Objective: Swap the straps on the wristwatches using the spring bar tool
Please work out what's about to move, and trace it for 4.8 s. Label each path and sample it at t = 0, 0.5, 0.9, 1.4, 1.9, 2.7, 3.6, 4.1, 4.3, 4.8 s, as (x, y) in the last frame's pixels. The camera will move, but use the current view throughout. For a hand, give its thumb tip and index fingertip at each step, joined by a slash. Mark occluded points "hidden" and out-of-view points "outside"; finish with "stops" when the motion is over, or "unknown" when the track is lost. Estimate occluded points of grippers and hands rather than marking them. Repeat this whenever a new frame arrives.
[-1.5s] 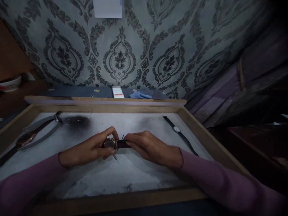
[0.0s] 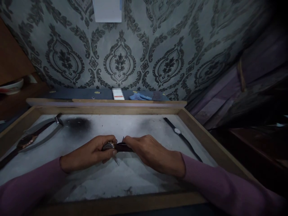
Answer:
flat black blade tool: (122, 144) (125, 136) (126, 136) (123, 141) (122, 142) (121, 143) (122, 145) (124, 144) (124, 144) (127, 130)
left hand: (119, 152)/(113, 154) (120, 152)/(113, 155) (121, 153)/(114, 157) (120, 154)/(114, 157) (120, 153)/(113, 157) (119, 152)/(115, 156) (120, 161)/(120, 158) (122, 156)/(119, 160) (122, 156)/(118, 160) (121, 153)/(118, 157)
right hand: (135, 147)/(128, 151) (133, 143)/(124, 141) (128, 136)/(129, 142) (129, 147)/(129, 150) (128, 152)/(126, 152) (126, 151)/(122, 152) (119, 149)/(125, 154) (119, 148)/(122, 151) (118, 149)/(123, 148) (128, 134)/(128, 140)

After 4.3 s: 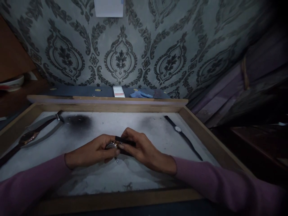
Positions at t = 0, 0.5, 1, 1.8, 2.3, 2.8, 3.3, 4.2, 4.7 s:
round metal wristwatch with dark brown strap: (112, 146) (111, 143) (109, 141) (108, 142) (107, 142) (108, 140) (109, 145) (109, 148) (109, 147)
flat black blade tool: (124, 140) (128, 127) (124, 141) (125, 142) (123, 140) (127, 136) (130, 136) (130, 137) (130, 140)
left hand: (122, 153)/(118, 157) (122, 149)/(118, 154) (122, 146)/(116, 151) (115, 126)/(113, 148) (117, 137)/(116, 146) (115, 146)/(112, 148) (117, 150)/(114, 152) (115, 157)/(113, 157) (115, 157)/(113, 159)
right hand: (119, 145)/(123, 145) (129, 131)/(128, 137) (127, 150)/(127, 145) (126, 145)/(120, 143) (126, 143)/(121, 143) (127, 140)/(123, 139) (126, 144)/(129, 148) (124, 147)/(130, 149) (124, 148)/(126, 152)

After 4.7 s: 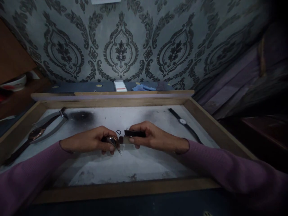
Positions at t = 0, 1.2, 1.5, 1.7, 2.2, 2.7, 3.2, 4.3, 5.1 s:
flat black blade tool: (133, 133) (132, 135) (132, 135) (132, 137) (132, 136) (131, 136) (125, 129) (122, 134) (122, 136)
left hand: (118, 150)/(117, 152) (118, 151)/(116, 152) (118, 151)/(116, 153) (118, 150)/(117, 151) (120, 147)/(120, 145) (123, 145)/(120, 147) (122, 143)/(118, 147) (123, 142)/(121, 145) (124, 144)/(121, 144)
right hand: (127, 141)/(129, 145) (127, 142)/(130, 147) (127, 142)/(130, 146) (127, 144)/(129, 148) (128, 143)/(132, 148) (126, 143)/(129, 148) (127, 133)/(127, 139) (130, 140)/(127, 143) (126, 144)/(126, 141)

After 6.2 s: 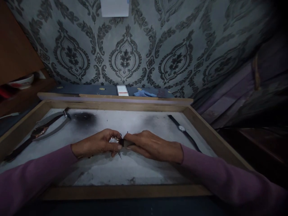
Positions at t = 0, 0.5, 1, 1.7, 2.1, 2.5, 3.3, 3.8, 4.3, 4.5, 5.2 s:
left hand: (125, 149)/(123, 146) (125, 149)/(123, 147) (125, 143)/(123, 144) (125, 141)/(123, 143) (123, 143)/(122, 144) (123, 144)/(120, 145) (122, 143)/(120, 145) (122, 148)/(122, 147) (123, 146)/(120, 146) stops
right hand: (128, 148)/(123, 145) (128, 148)/(122, 145) (127, 145)/(128, 143) (126, 143)/(126, 142) (126, 144)/(126, 142) (126, 143)/(126, 141) (129, 142)/(125, 141) (126, 145)/(124, 143) (125, 146)/(125, 143) (133, 141)/(125, 142) (135, 141)/(126, 143)

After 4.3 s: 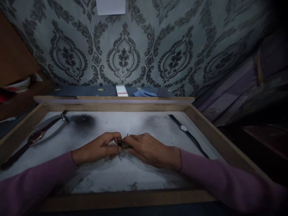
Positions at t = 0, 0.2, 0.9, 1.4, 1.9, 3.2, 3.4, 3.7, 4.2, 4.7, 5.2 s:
round metal wristwatch with dark brown strap: (114, 143) (114, 143) (115, 144) (114, 144) (115, 144) (116, 142) (116, 142) (116, 143) (115, 146) (111, 147) (105, 152)
flat black blade tool: (123, 143) hidden hidden hidden hidden (130, 139) (130, 139) (130, 139) (129, 136) (127, 137) (135, 128)
left hand: (123, 150)/(120, 150) (123, 149)/(122, 150) (124, 148)/(121, 150) (123, 149)/(120, 149) (123, 149)/(120, 149) (125, 146)/(123, 147) (125, 146)/(123, 147) (122, 150)/(122, 147) (122, 148)/(120, 145) (119, 147)/(117, 147) (115, 155)/(111, 157)
right hand: (126, 150)/(125, 146) (134, 144)/(125, 145) (135, 144)/(127, 146) (134, 144)/(126, 145) (134, 144)/(126, 145) (128, 143)/(131, 146) (128, 143)/(130, 146) (129, 143)/(130, 145) (130, 139)/(130, 145) (130, 141)/(130, 146) (139, 131)/(138, 135)

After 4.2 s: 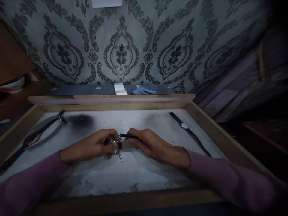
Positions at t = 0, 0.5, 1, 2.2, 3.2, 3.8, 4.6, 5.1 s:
round metal wristwatch with dark brown strap: (114, 146) (110, 148) (103, 154) (110, 154) (113, 152) (115, 152) stops
flat black blade tool: (128, 136) (126, 138) (134, 127) (130, 132) stops
left hand: (121, 148)/(119, 146) (118, 147)/(116, 148) (113, 157)/(110, 159) (117, 161)/(117, 150) (120, 158)/(119, 151) (124, 158)/(122, 154) (123, 157)/(121, 153) (123, 156)/(122, 153)
right hand: (129, 139)/(130, 145) (129, 141)/(130, 146) (139, 130)/(138, 135) (119, 156)/(120, 159) (122, 156)/(121, 158) (120, 156)/(122, 159) stops

